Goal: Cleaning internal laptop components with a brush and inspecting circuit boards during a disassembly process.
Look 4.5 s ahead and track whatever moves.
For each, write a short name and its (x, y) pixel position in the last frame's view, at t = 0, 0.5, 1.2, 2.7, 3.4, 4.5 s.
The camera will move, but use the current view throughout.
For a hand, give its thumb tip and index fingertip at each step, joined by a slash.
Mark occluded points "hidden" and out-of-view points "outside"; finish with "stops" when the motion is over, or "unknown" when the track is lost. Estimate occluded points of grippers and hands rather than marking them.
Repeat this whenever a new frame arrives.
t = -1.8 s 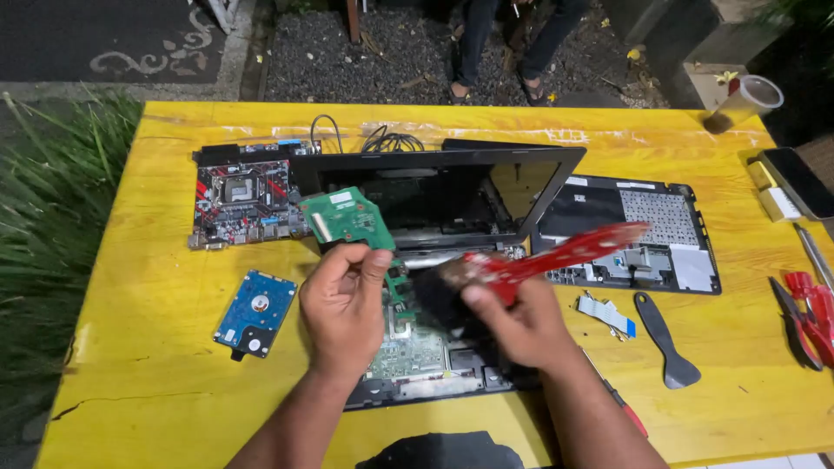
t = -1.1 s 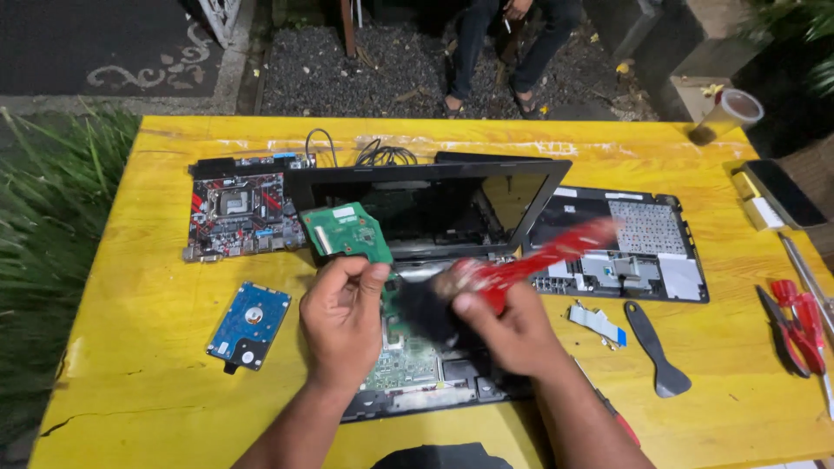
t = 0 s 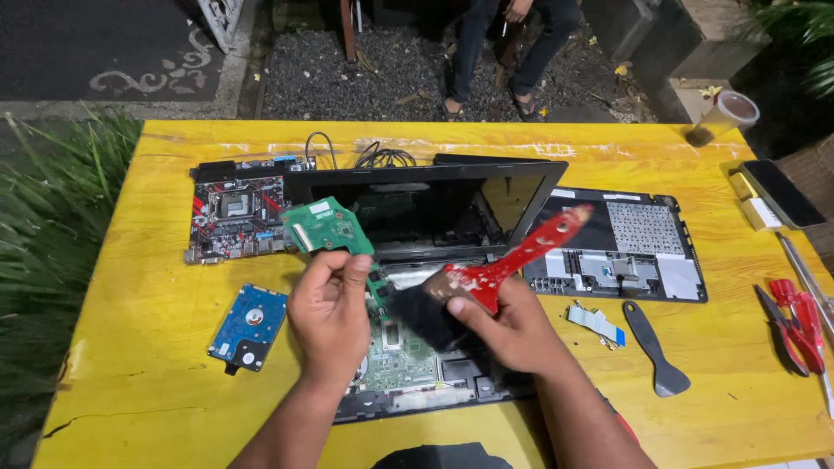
small green circuit board: (349, 245) (352, 246) (348, 245) (333, 241) (367, 252) (370, 257)
red-handled paintbrush: (482, 280) (485, 277) (464, 290) (501, 296) (513, 288) (481, 297)
left hand: (365, 262)/(373, 280) (369, 263)/(375, 281) (367, 258)/(371, 277) (350, 250)/(359, 270) (373, 262)/(381, 285) (388, 277)/(387, 293)
right hand: (464, 306)/(463, 315) (446, 293)/(459, 316) (432, 315)/(443, 324) (479, 286)/(461, 272) (464, 288)/(466, 292) (445, 289)/(433, 240)

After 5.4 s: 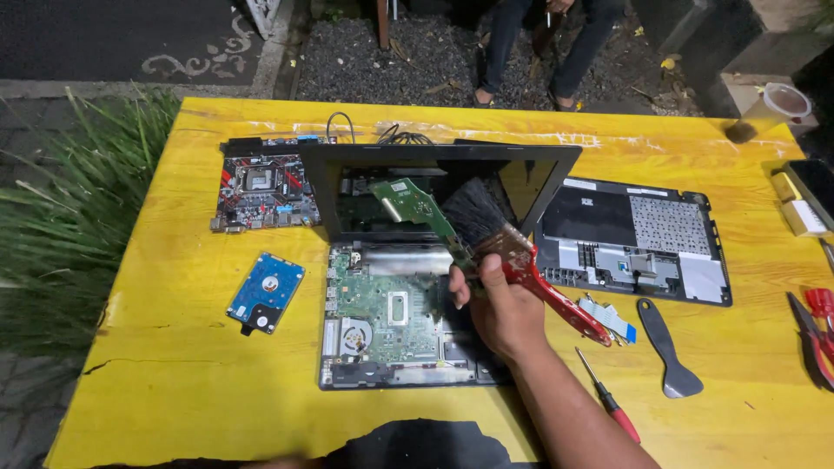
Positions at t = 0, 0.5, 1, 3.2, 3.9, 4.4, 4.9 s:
small green circuit board: (431, 223) (435, 221) (432, 224) (442, 222) (441, 215) (420, 226) (403, 220)
red-handled paintbrush: (524, 267) (533, 267) (530, 267) (539, 266) (537, 260) (515, 263) (491, 274)
right hand: (479, 233)/(444, 284) (498, 243)/(462, 285) (491, 258)/(474, 244) (512, 245)/(468, 291) (506, 236)/(471, 287) (477, 256)/(453, 264) (442, 258)/(434, 253)

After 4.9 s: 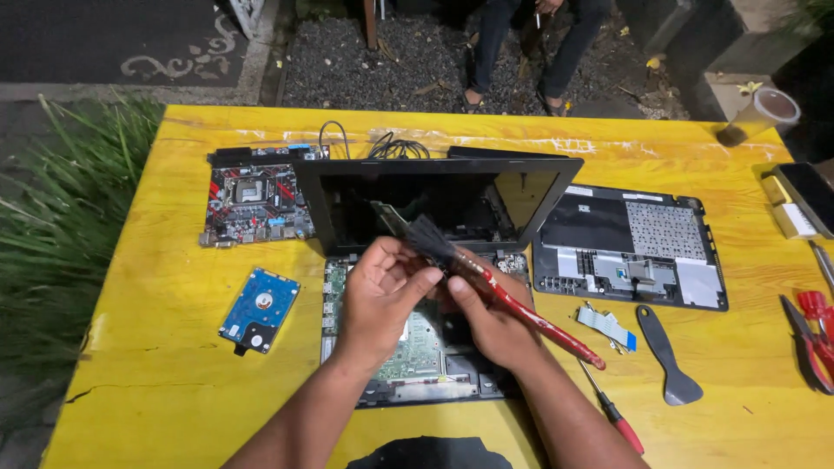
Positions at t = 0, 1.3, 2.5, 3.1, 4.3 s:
small green circuit board: (404, 234) (422, 238) (440, 258) (439, 265) (432, 247)
red-handled paintbrush: (495, 289) (513, 293) (575, 285) (551, 304) (500, 329)
left hand: (440, 275)/(424, 253) (425, 277)/(433, 250) (432, 285)/(436, 263) (431, 287)/(442, 263) (423, 286)/(430, 261)
right hand: (445, 273)/(436, 268) (477, 295)/(466, 288) (518, 255)/(528, 219) (501, 290)/(491, 237) (472, 311)/(448, 279)

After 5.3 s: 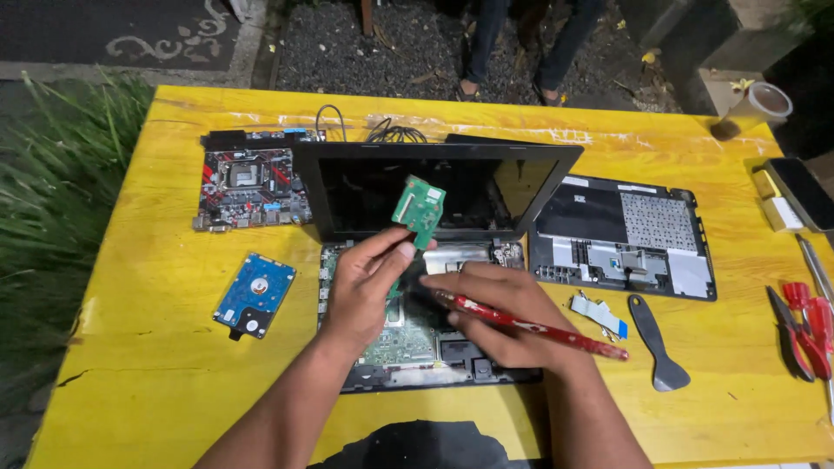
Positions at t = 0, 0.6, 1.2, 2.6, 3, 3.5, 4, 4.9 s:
small green circuit board: (414, 228) (391, 221) (401, 215) (405, 218) (418, 222) (430, 223) (433, 233) (429, 220)
red-handled paintbrush: (493, 317) (461, 331) (538, 303) (474, 348) (485, 335) (561, 317) (583, 363) (490, 325)
left hand: (411, 250)/(420, 228) (389, 243)/(402, 224) (394, 242)/(396, 210) (373, 242)/(407, 225) (390, 246)/(411, 248) (420, 269)/(424, 220) (430, 277)/(420, 224) (424, 267)/(415, 208)
right hand: (454, 307)/(430, 283) (426, 330)/(406, 298) (483, 309)/(469, 262) (437, 332)/(420, 305) (449, 330)/(426, 313) (509, 286)/(524, 263) (460, 317)/(463, 292) (454, 316)/(459, 287)

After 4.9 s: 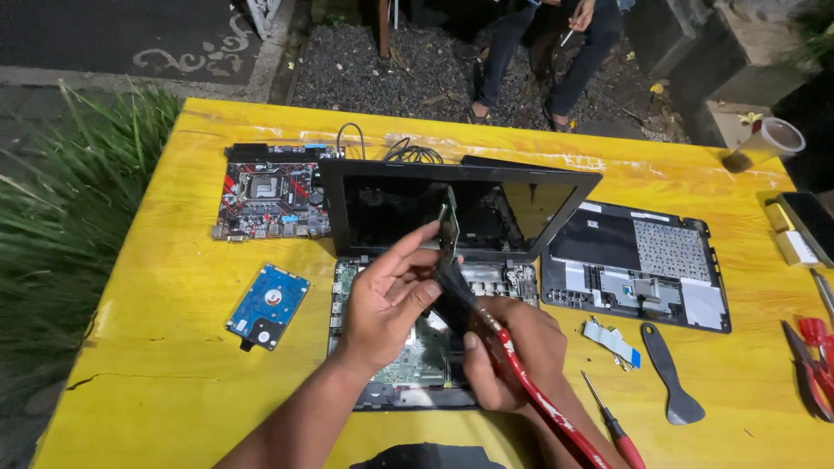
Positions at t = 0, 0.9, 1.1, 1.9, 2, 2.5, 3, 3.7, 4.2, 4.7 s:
small green circuit board: (450, 241) (452, 242) (454, 245) (458, 253) (461, 258) (449, 253) (452, 254) (438, 238) (443, 250) (432, 243)
red-handled paintbrush: (508, 349) (511, 356) (512, 355) (519, 353) (530, 350) (517, 344) (514, 348) (570, 345) (581, 316) (534, 325)
left hand: (444, 287)/(436, 228) (442, 289)/(430, 232) (442, 290)/(432, 233) (443, 288)/(437, 236) (449, 292)/(444, 240) (438, 288)/(434, 243) (437, 287)/(438, 245) (423, 284)/(430, 236) (422, 274)/(426, 245) (409, 265)/(415, 239)
right hand: (473, 338)/(477, 309) (478, 344)/(479, 288) (480, 345)/(477, 288) (485, 339)/(484, 286) (491, 340)/(493, 287) (482, 337)/(480, 281) (480, 338)/(476, 284) (531, 318)/(546, 260) (539, 286)/(557, 252) (491, 305)/(493, 304)

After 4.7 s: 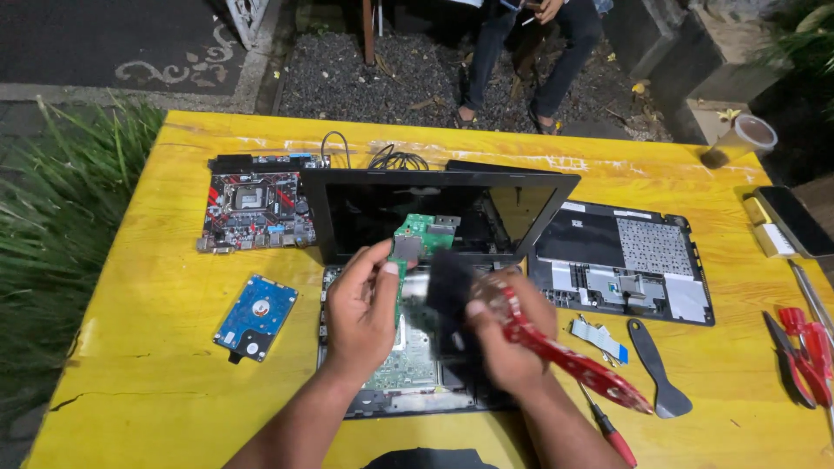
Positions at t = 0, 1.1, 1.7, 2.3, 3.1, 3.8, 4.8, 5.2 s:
small green circuit board: (414, 246) (419, 245) (425, 248) (411, 238) (379, 234) (379, 228) (365, 224) (372, 225)
red-handled paintbrush: (517, 323) (559, 320) (509, 325) (452, 340) (512, 345) (459, 336) (455, 338) (495, 352)
left hand: (392, 269)/(398, 243) (399, 269)/(410, 253) (406, 270)/(414, 250) (388, 259)/(399, 234) (366, 251)/(380, 254) (363, 249)/(379, 233) (356, 249)/(382, 254) (384, 272)/(387, 234)
right hand: (474, 305)/(477, 304) (526, 285)/(533, 273) (466, 305)/(461, 296) (431, 329)/(442, 314) (462, 334)/(460, 323) (428, 327)/(433, 320) (427, 330)/(434, 331) (456, 334)/(456, 310)

